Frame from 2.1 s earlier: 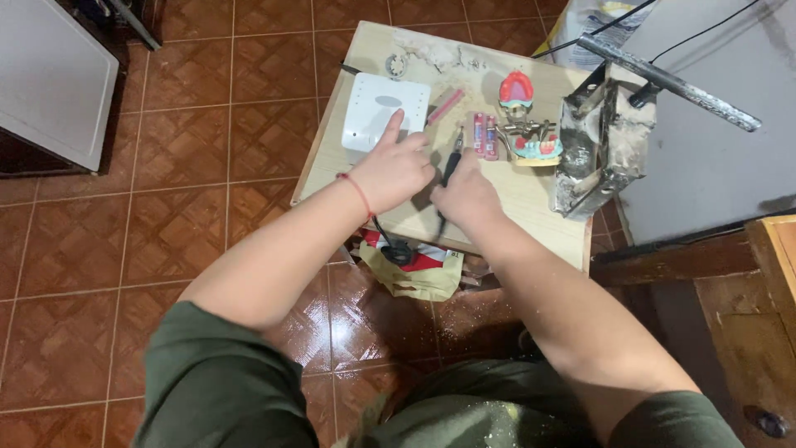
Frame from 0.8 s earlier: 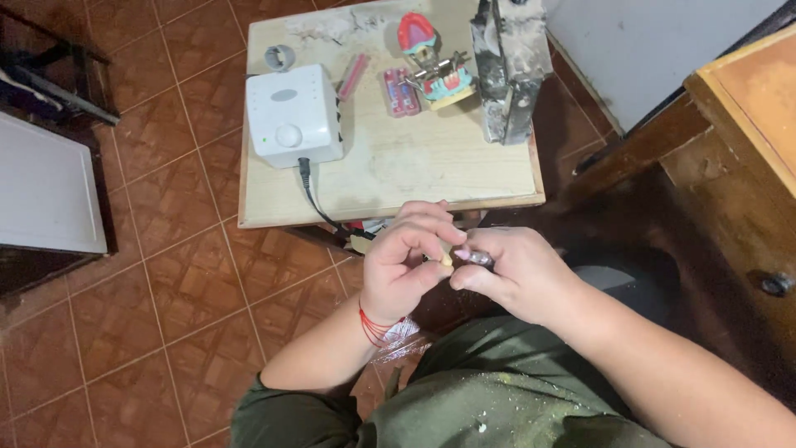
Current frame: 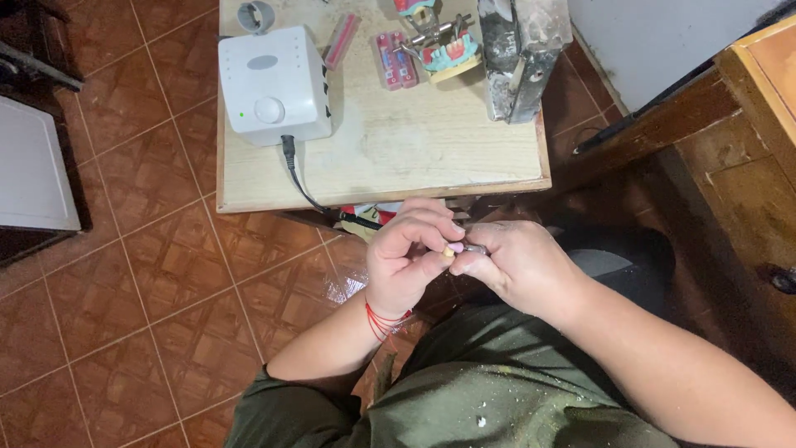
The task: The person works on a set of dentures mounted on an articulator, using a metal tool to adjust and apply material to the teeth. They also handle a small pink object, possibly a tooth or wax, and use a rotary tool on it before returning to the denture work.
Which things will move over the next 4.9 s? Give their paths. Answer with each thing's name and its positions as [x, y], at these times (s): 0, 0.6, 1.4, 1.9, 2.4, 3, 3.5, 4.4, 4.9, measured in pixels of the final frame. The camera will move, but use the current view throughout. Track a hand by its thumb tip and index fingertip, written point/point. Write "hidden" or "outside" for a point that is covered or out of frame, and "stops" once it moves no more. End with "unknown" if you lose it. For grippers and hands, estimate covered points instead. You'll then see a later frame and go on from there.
left hand: [451, 254]/[441, 250] [461, 253]/[448, 249] [465, 250]/[451, 247] [463, 248]/[452, 248] [465, 252]/[453, 251] stops
right hand: [442, 256]/[472, 260] [457, 254]/[481, 260] [460, 253]/[487, 257] [458, 250]/[487, 256] [458, 257]/[491, 255] stops

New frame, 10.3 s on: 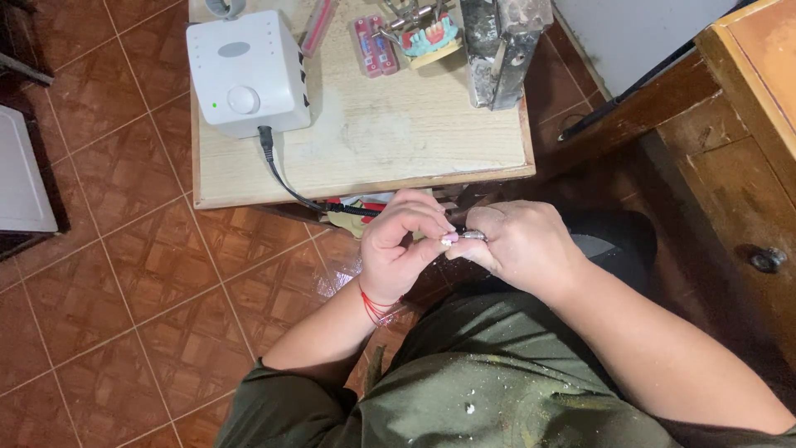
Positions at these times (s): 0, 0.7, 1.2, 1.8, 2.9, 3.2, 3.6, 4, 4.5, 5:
black rotary handpiece with pink bur: [475, 235] [474, 235] [473, 236] [500, 222] [511, 223] [511, 228] [504, 249] [485, 244] [479, 252] [478, 251]
small artificial tooth: [446, 241] [447, 242] [446, 241] [447, 232] [463, 232] [458, 236] [448, 237] [444, 247] [450, 260] [449, 259]
left hand: [453, 239]/[443, 238] [453, 240]/[441, 239] [450, 239]/[440, 238] [441, 229]/[442, 227] [454, 231]/[462, 230] [459, 237]/[457, 228] [455, 239]/[438, 230] [452, 251]/[420, 235] [457, 266]/[418, 247] [455, 267]/[417, 248]
right hand: [451, 246]/[478, 233] [447, 245]/[473, 241] [445, 245]/[473, 239] [452, 243]/[456, 234] [461, 240]/[464, 230] [459, 238]/[463, 228] [458, 236]/[447, 233] [452, 254]/[456, 241] [449, 279]/[472, 252] [448, 278]/[473, 251]

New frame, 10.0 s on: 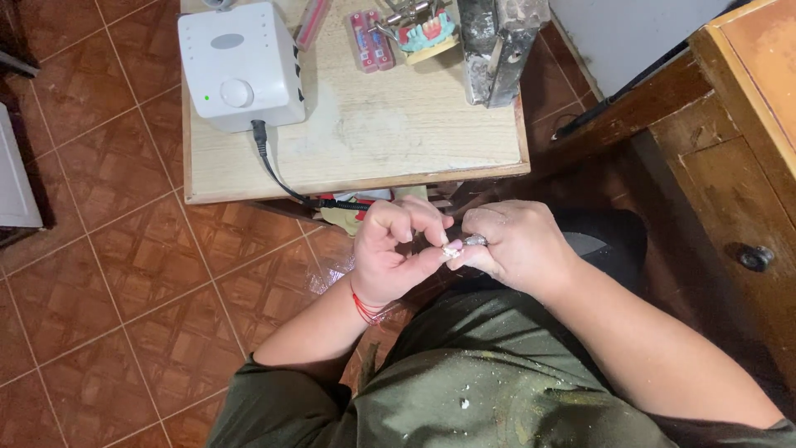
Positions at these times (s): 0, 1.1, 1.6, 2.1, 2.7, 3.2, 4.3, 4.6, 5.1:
black rotary handpiece with pink bur: [475, 240] [474, 240] [492, 230] [487, 224] [485, 224] [492, 217] [475, 204] [466, 184] [360, 113]
small artificial tooth: [449, 251] [449, 252] [446, 233] [446, 225] [451, 229] [449, 227] hidden hidden hidden
left hand: [453, 250]/[408, 243] [450, 251]/[405, 244] [444, 233]/[408, 234] [446, 228]/[435, 218] [445, 229]/[448, 223] [442, 227]/[444, 220] [333, 122]/[335, 122] [304, 109]/[307, 111] [298, 108]/[305, 106]
right hand: [448, 256]/[473, 243] [445, 260]/[466, 240] [453, 238]/[465, 231] [453, 228]/[448, 221] [456, 232]/[457, 231] [454, 229]/[453, 237] [464, 214]/[475, 205] [430, 197]/[460, 200] [364, 135]/[346, 107]

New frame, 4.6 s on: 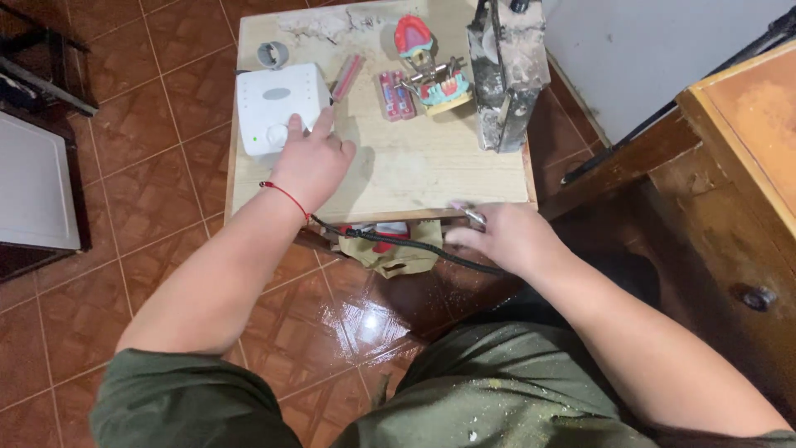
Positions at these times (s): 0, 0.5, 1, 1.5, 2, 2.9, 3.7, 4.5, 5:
black rotary handpiece with pink bur: [480, 220] [386, 156] [387, 134] [571, 218] [571, 218] hidden hidden hidden hidden
left hand: [338, 152]/[341, 153] [333, 151]/[339, 149] [396, 175]/[394, 175] [503, 282]/[504, 278] outside outside outside outside outside
right hand: [447, 231]/[474, 235] [389, 175]/[375, 151] [400, 175]/[396, 178] outside outside outside outside outside outside

